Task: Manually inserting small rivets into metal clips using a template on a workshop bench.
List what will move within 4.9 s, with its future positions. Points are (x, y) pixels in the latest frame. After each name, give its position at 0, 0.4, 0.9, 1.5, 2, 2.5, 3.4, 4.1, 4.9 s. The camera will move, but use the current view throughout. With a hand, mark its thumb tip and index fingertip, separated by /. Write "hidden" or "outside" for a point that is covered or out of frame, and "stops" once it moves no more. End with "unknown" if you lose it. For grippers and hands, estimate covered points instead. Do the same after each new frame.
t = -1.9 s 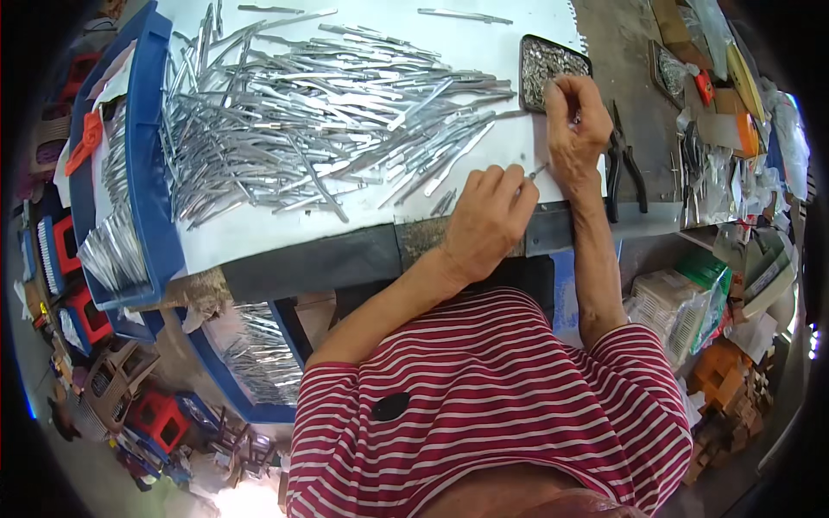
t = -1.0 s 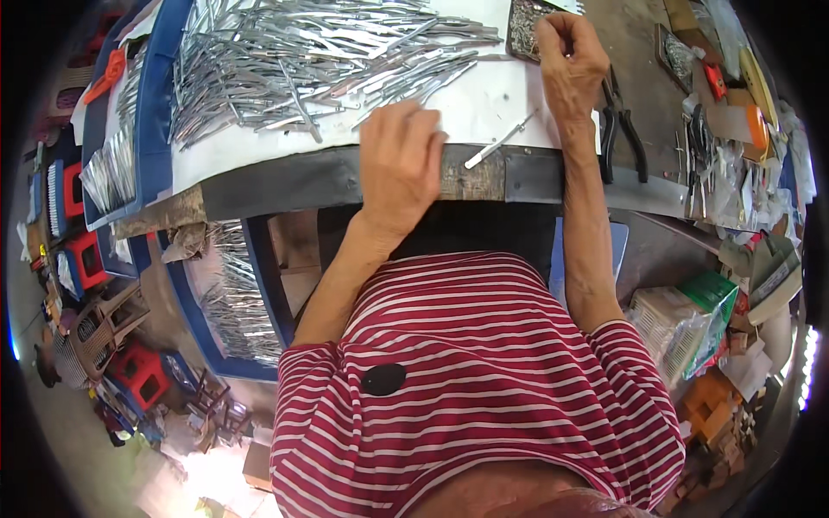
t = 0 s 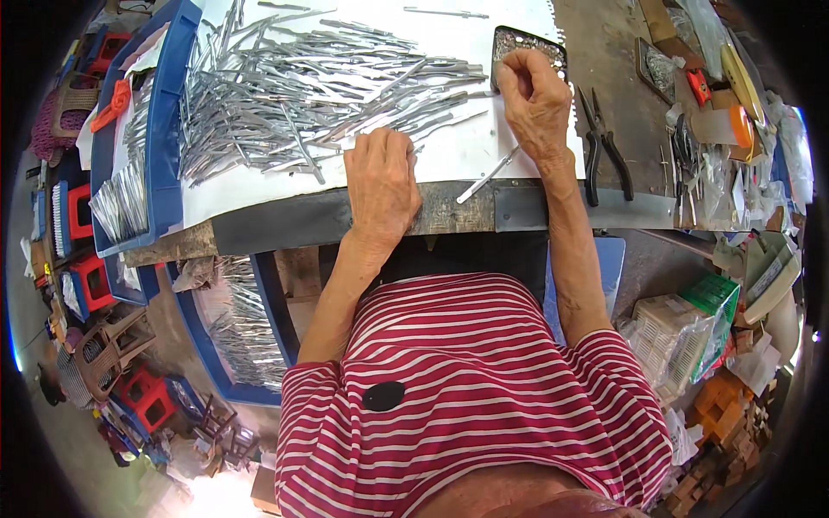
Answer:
left hand: (405, 158)/(409, 150) (407, 156)/(408, 151) (400, 157)/(402, 143) (400, 158)/(403, 147) (404, 84)/(401, 73) (397, 83)/(396, 72) (491, 92)/(486, 72) (489, 97)/(485, 82) (483, 94)/(486, 83)
right hand: (503, 69)/(508, 70) (518, 64)/(521, 64) (539, 70)/(535, 66) (516, 72)/(519, 65) (508, 68)/(511, 63) (511, 72)/(516, 69) (521, 57)/(516, 59) (516, 71)/(505, 61) (508, 75)/(505, 68)

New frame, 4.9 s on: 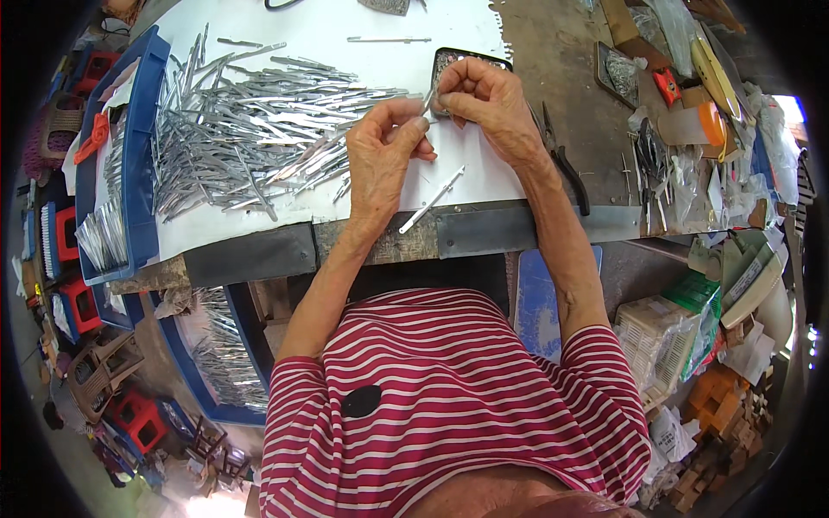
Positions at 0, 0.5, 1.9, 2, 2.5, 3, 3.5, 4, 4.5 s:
flat silver metal clip strip: (424, 113) (425, 115) (425, 115) (425, 115) (425, 114) (422, 116) (382, 125) (310, 155) (317, 156)
left hand: (420, 123)/(424, 111) (427, 122)/(424, 116) (427, 123)/(424, 116) (427, 124)/(424, 117) (428, 123)/(423, 116) (424, 125)/(423, 123) (382, 134)/(382, 126) (312, 163)/(311, 159) (323, 162)/(320, 156)

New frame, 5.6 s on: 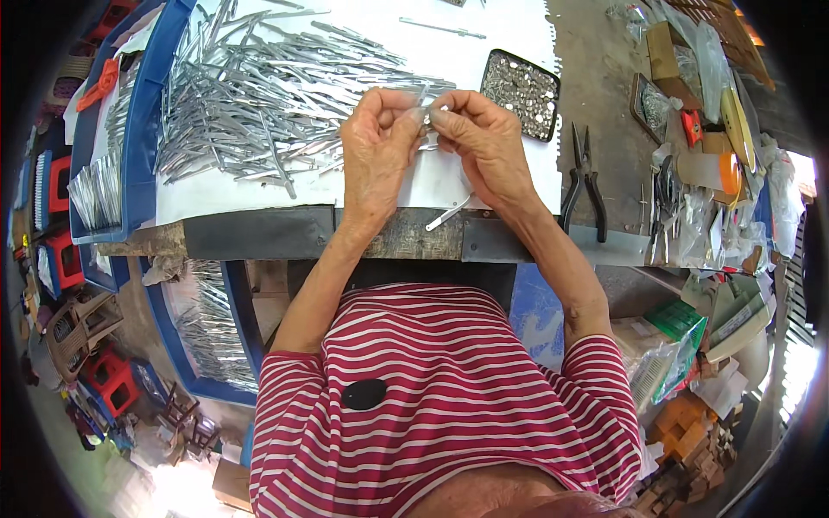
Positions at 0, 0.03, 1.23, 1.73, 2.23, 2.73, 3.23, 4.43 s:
flat silver metal clip strip: (422, 110) (423, 110) (433, 120) (433, 122) (433, 120) (432, 119) (447, 109) (434, 120)
left hand: (418, 112)/(415, 109) (419, 113)/(415, 110) (426, 130)/(419, 142) (426, 135)/(419, 143) (429, 132)/(422, 141) (430, 130)/(426, 138) (437, 124)/(436, 119) (423, 130)/(428, 121)
right hand: (440, 114)/(434, 111) (440, 112)/(434, 109) (455, 99)/(446, 95) (450, 103)/(445, 104) (453, 98)/(444, 108) (452, 97)/(445, 114) (479, 81)/(466, 95) (520, 103)/(523, 97)

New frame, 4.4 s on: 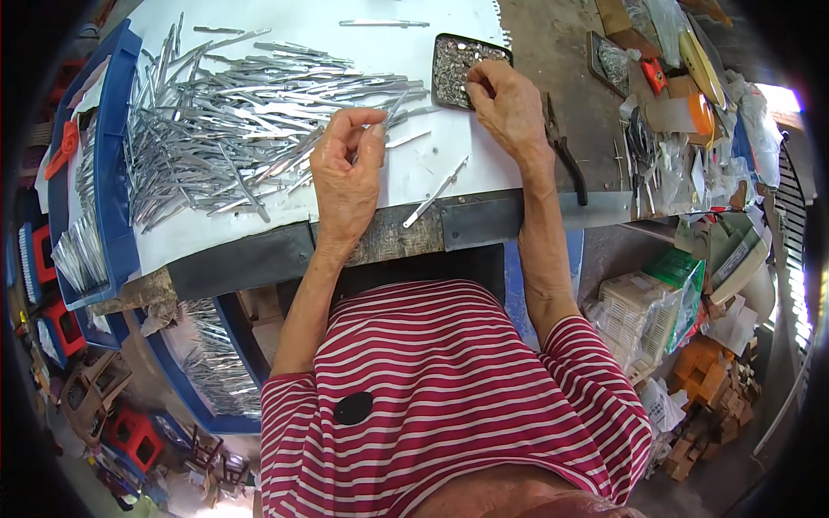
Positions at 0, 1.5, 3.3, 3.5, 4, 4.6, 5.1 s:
right hand: (475, 83)/(477, 77) (476, 83)/(476, 83) (397, 122)/(403, 104) (395, 121)/(408, 95) (393, 113)/(399, 95) (388, 108)/(383, 99) (385, 106)/(380, 109)

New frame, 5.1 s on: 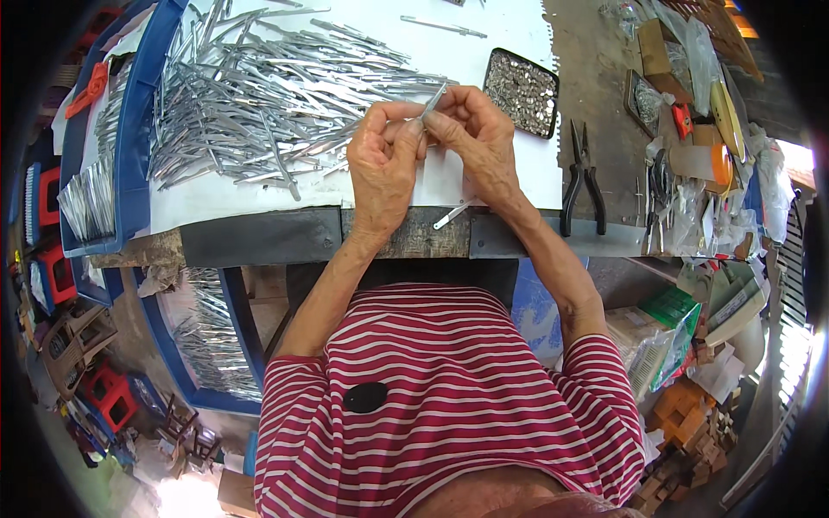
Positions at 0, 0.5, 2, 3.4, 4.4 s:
flat silver metal clip strip: (426, 114) (431, 113) (434, 116) (466, 189) (459, 190)
flat silver metal clip strip: (443, 146) (443, 146) (443, 146) (443, 146) (461, 133)
left hand: (420, 124)/(423, 117) (425, 127)/(430, 117) (428, 130)/(431, 115) (447, 187)/(460, 176) (446, 139)/(446, 133)
right hand: (439, 108)/(431, 109) (441, 113)/(434, 123) (439, 112)/(442, 122) (509, 80)/(499, 100) (500, 92)/(502, 88)

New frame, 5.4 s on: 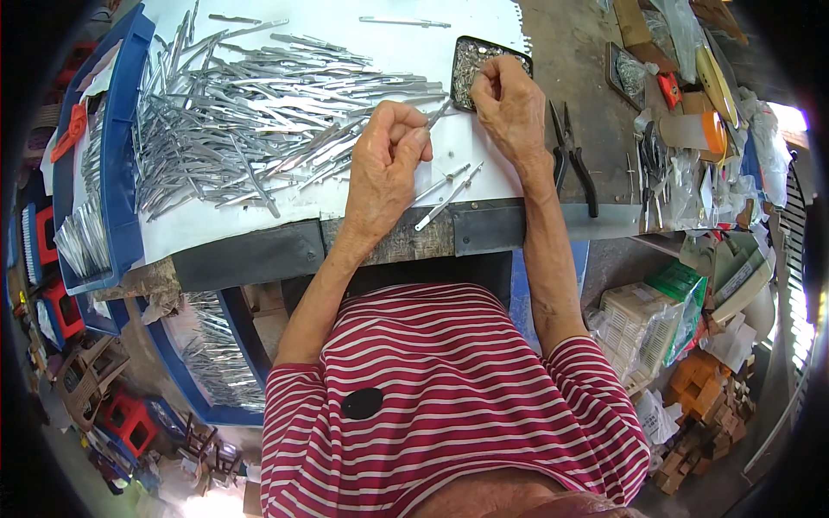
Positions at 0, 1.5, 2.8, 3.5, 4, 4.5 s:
left hand: (419, 133)/(422, 128) (425, 133)/(419, 127) (419, 119)/(423, 111) (420, 116)/(422, 111) (421, 121)/(419, 113) (420, 128)/(416, 118)
right hand: (481, 81)/(487, 80) (485, 77)/(474, 69) (477, 80)/(476, 76) (442, 106)/(436, 95) (438, 111)/(435, 101) (437, 112)/(434, 104)

